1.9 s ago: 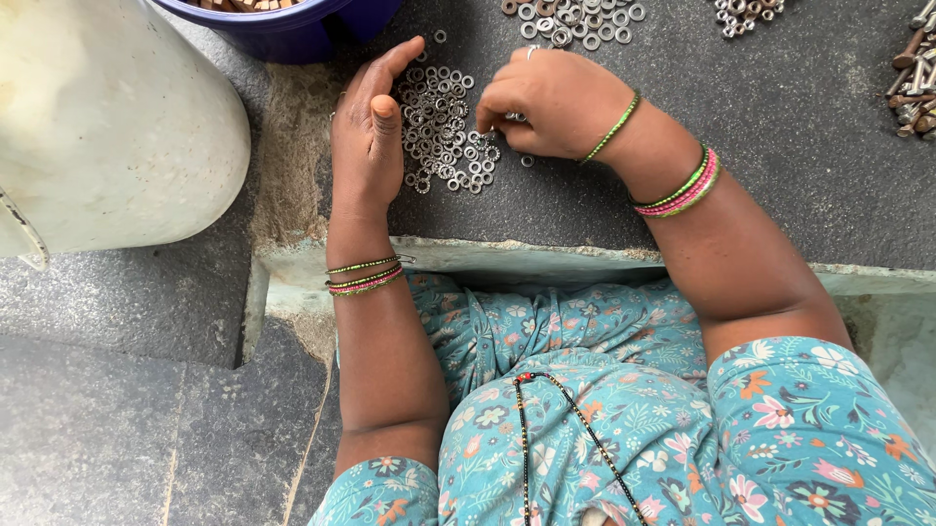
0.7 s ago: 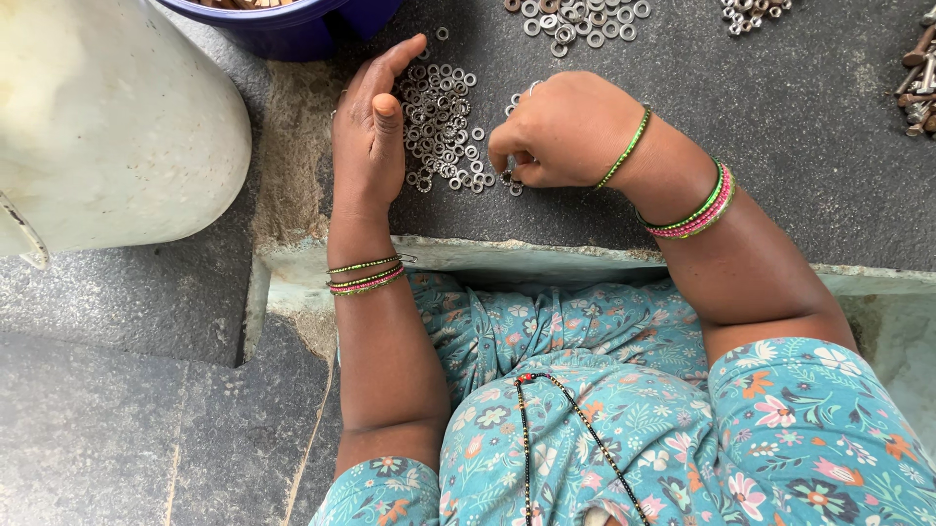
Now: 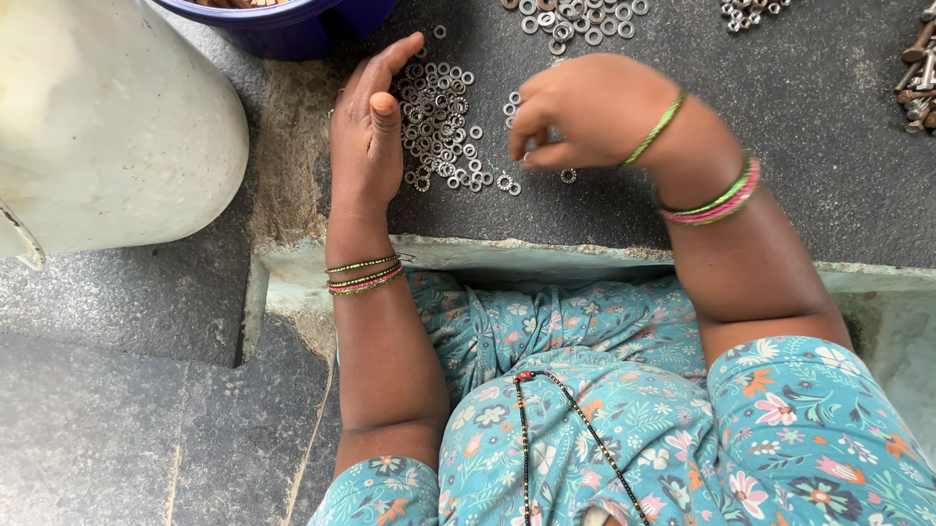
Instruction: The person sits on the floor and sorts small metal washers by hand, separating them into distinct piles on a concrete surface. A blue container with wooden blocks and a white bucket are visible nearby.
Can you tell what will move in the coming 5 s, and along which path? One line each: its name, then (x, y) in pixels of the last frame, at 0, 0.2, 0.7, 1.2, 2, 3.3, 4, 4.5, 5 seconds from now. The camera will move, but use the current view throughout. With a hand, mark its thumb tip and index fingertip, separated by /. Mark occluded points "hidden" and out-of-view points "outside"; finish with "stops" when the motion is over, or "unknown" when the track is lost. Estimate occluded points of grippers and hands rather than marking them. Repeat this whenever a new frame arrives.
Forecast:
toothed lock washer: (503, 181) (504, 177) (551, 173) stops
right hand: (533, 165)/(526, 157) (521, 176)/(514, 173) (537, 166)/(505, 93) (494, 156)/(482, 125) (497, 154)/(493, 138) (480, 156)/(480, 138) (542, 142)/(550, 126) (491, 123)/(483, 110) (488, 126)/(485, 120)

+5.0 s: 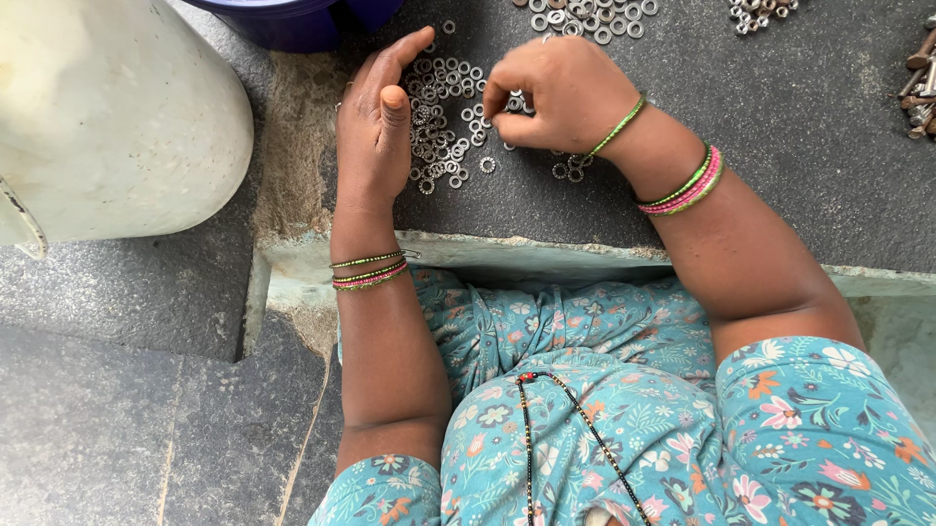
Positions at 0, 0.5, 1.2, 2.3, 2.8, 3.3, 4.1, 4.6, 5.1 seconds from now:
toothed lock washer: (487, 164) (555, 175) hidden hidden hidden hidden hidden hidden hidden
toothed lock washer: hidden hidden hidden hidden hidden hidden (434, 180) (434, 180) (457, 188)
left hand: (395, 101)/(425, 35) (390, 103)/(422, 33) (332, 111)/(401, 22) (359, 112)/(412, 24) (369, 108)/(416, 28) (377, 102)/(420, 28) stops
right hand: (497, 123)/(495, 116) (559, 166)/(550, 158) (474, 128)/(463, 109) (485, 117)/(488, 100) (545, 153)/(542, 124) (500, 172)/(490, 170) (477, 145)/(478, 141) (473, 192)/(469, 182) (474, 191)/(459, 189)

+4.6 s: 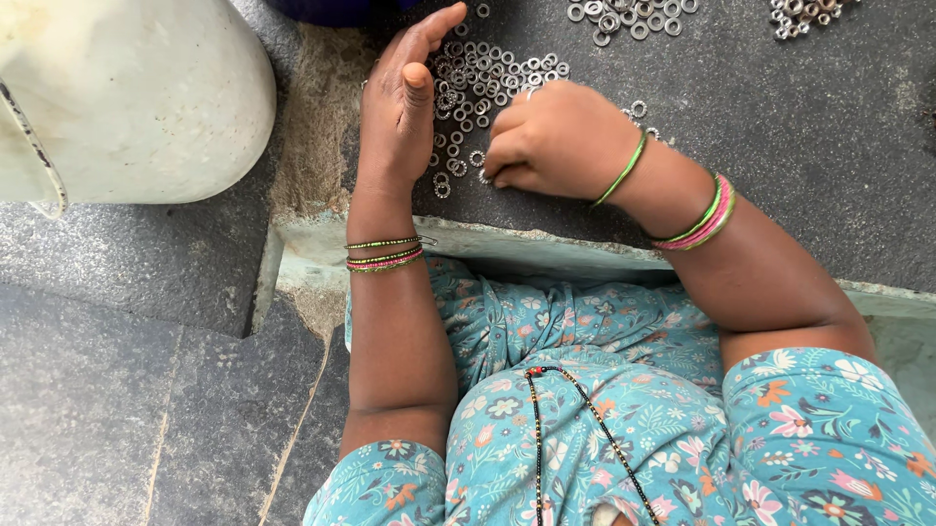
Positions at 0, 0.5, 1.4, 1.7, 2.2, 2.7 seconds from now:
toothed lock washer: (442, 190) (442, 190) (563, 185) hidden hidden hidden
toothed lock washer: (458, 168) (480, 178) hidden hidden hidden hidden
left hand: (415, 76)/(455, 12) (417, 78)/(457, 10) (411, 90)/(453, 14) (379, 87)/(426, 16) (382, 42)/(409, 21) (437, 81)/(439, 54)
right hand: (495, 183)/(492, 173) (497, 183)/(482, 180) (572, 188)/(558, 179) (584, 97)/(568, 75) (550, 91)/(525, 60) (496, 101)/(483, 64)

